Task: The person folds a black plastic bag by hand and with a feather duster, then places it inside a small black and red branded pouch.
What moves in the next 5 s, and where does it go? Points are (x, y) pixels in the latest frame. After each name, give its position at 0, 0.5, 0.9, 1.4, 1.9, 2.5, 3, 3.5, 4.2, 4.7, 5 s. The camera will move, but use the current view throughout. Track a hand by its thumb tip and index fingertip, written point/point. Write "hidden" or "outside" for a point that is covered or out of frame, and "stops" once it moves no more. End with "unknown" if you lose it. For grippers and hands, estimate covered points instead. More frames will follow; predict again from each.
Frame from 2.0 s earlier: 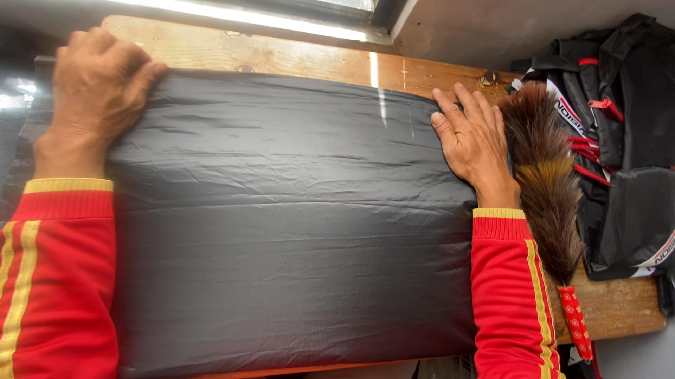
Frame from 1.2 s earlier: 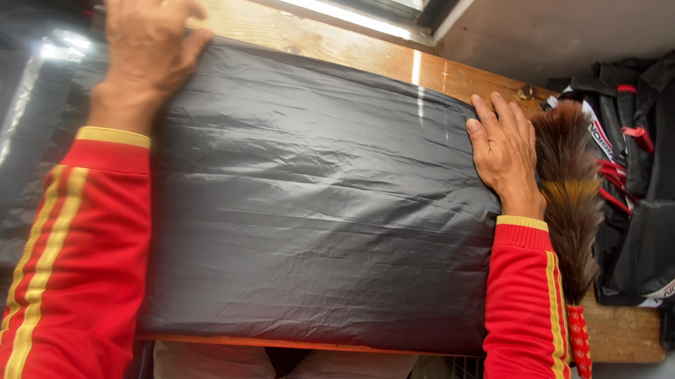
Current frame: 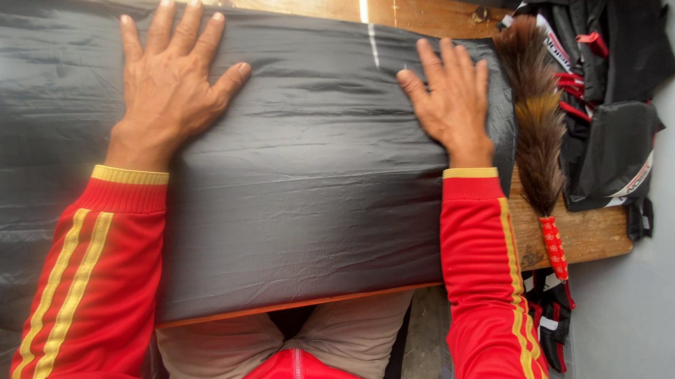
feather duster with red handle: (540, 153) (540, 153) (540, 156) (230, 167) (396, 153) (386, 117) (529, 146) (361, 215) (246, 135) (479, 152) (536, 151)
left hand: (248, 72)/(219, 20) (246, 72)/(217, 18) (245, 70)/(211, 61) (234, 118)/(234, 68) (254, 71)/(220, 58) (251, 72)/(223, 18) (254, 73)/(229, 20) (248, 71)/(228, 21) (228, 96)/(213, 42) (255, 73)/(228, 19) (252, 74)/(226, 21)
right hand: (404, 78)/(424, 45) (524, 95)/(537, 65) (544, 229)/(556, 200) (243, 283)/(252, 229) (402, 247)/(411, 207) (385, 224)/(398, 184) (525, 213)/(531, 183) (390, 316)/(392, 287) (302, 240)/(302, 208) (492, 224)/(492, 198) (508, 233)/(528, 206)

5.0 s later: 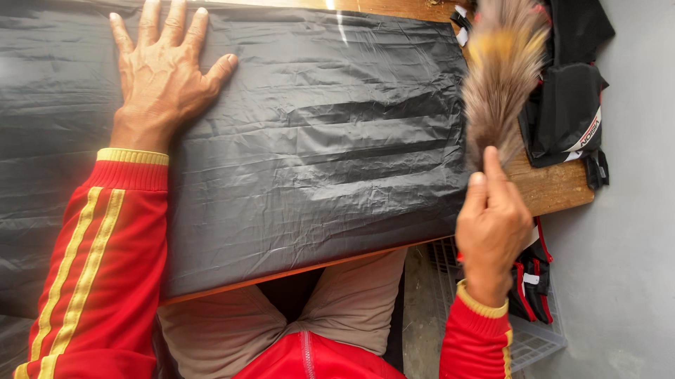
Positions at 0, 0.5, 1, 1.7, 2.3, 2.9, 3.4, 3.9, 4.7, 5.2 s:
black plastic bag: (232, 142) (232, 142) (232, 142) (237, 133) (244, 125) (250, 139) (246, 147) (222, 160) stops
feather duster with red handle: (496, 105) (469, 129) (314, 93) (310, 116) (310, 116) (310, 116) (310, 116) (310, 116) outside (275, 169)
left hand: (235, 62)/(205, 15) (236, 62)/(205, 18) (238, 62)/(209, 15) (238, 55)/(205, 6) (107, 40)/outside outside outside (319, 227)/(292, 163) (66, 343)/(25, 310) (241, 282)/(275, 273)
right hand: (480, 180)/(494, 155) (481, 192)/(480, 170) (344, 182)/(343, 142) (356, 84)/(366, 49) (369, 76)/(380, 43) stops

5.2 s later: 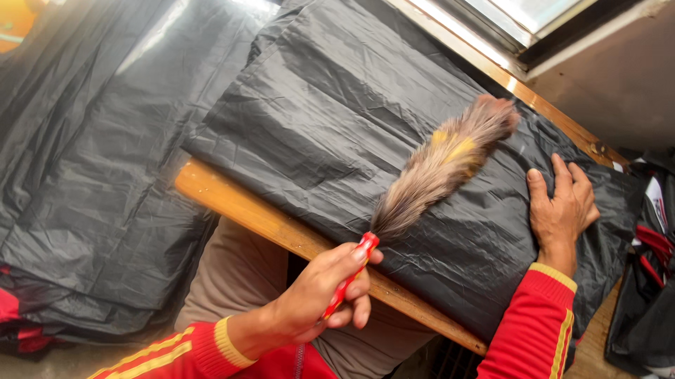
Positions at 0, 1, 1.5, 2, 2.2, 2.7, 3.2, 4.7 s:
feather duster with red handle: (413, 195) (361, 230) (346, 142) (332, 142) (348, 156) (588, 312) (475, 184) outside
left hand: (364, 253)/(383, 267) (286, 301)/(292, 318) (360, 274)/(351, 252) (295, 163)/(296, 150) (301, 167)/(289, 151) (318, 171)/(317, 119) (324, 190)/(317, 119) (316, 186)/(312, 114)
right hand: (534, 179)/(555, 162) (531, 179)/(555, 163) (410, 280)/(430, 211) (312, 261)/(337, 224) (328, 268)/(348, 233) outside (420, 306)/(435, 276) (602, 364)/(624, 348)

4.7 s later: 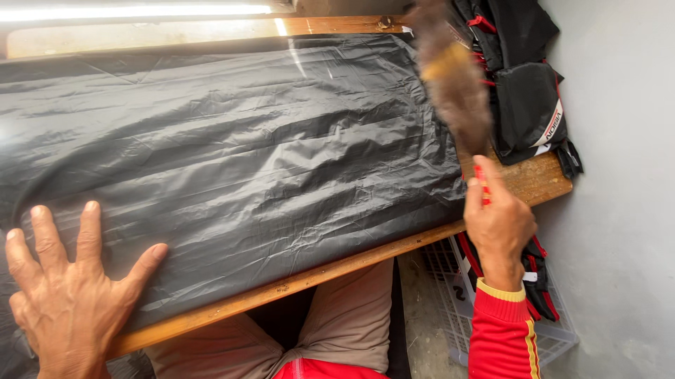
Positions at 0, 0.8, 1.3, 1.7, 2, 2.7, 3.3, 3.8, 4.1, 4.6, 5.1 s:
black plastic bag: (232, 168) (232, 168) (232, 168) (232, 168) (232, 168) (247, 171) (230, 171) (230, 172) (233, 186) (231, 192) (234, 207)
feather duster with red handle: (462, 100) (242, 223) (469, 161) (586, 92) (537, 75) (526, 67) stops
right hand: (478, 185)/(483, 161) (348, 290)/(343, 263) (487, 256)/(496, 234) (557, 181)/(579, 165) (516, 149)/(530, 132) (374, 65)/(364, 22) (380, 72)/(351, 39) (355, 60)/(348, 25) (347, 81)/(334, 50) (341, 83)/(328, 64) (339, 92)/(348, 90)

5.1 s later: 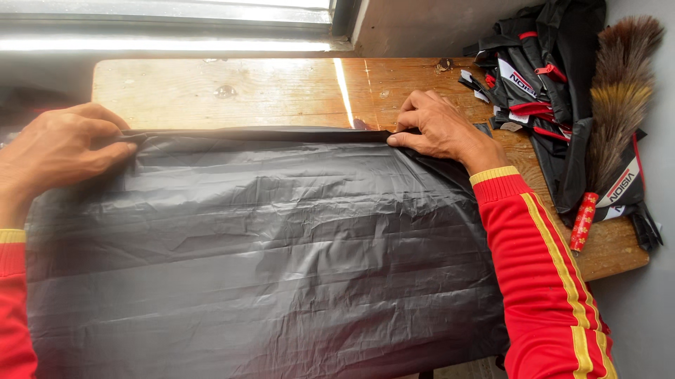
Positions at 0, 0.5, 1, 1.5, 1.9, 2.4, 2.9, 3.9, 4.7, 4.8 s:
black plastic bag: (274, 253) (274, 254) (242, 156) (239, 228) (258, 240) (278, 210) (267, 201) stops
feather duster with red handle: (610, 135) (610, 135) (610, 135) (610, 135) (610, 135) (610, 135) (610, 135) (622, 143) (590, 164) (512, 173)
left hand: (129, 152)/(122, 158) (125, 153)/(131, 148) unknown
right hand: (393, 143)/(402, 141) (398, 149)/(406, 143) (480, 89)/(481, 80) (484, 296)/(473, 289) (480, 316)/(458, 307) (477, 289)/(465, 272) (570, 256)/(605, 235) (593, 216)/(625, 197) (567, 262)/(578, 241) (520, 271)/(535, 243)

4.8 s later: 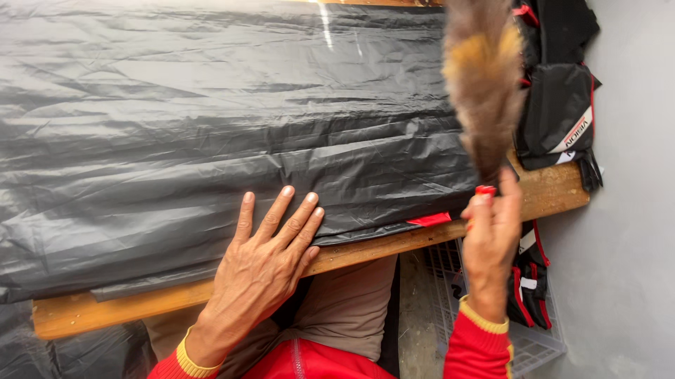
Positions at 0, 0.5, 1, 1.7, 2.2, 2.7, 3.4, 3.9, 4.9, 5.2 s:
feather duster with red handle: (485, 105) (135, 218) (427, 128) (32, 195) (26, 116) outside outside outside (522, 159) (394, 217)
left hand: (319, 254)/(323, 215) (304, 260)/(320, 221) (313, 256)/(322, 222) (294, 266)/(307, 242) (320, 238)/(330, 211) (332, 286)/(321, 213) (329, 238)/(336, 212) (318, 244)/(326, 224) (317, 241)/(333, 230) (320, 245)/(333, 232)
right hand: (483, 203)/(498, 178) (280, 290)/(261, 255) (459, 204)/(457, 176) (238, 228)/(216, 204) (258, 169)/(236, 141) (257, 224)/(256, 190) (149, 330)/(123, 319) (169, 176)/(153, 161) (495, 232)/(499, 213) (404, 256)/(397, 235)

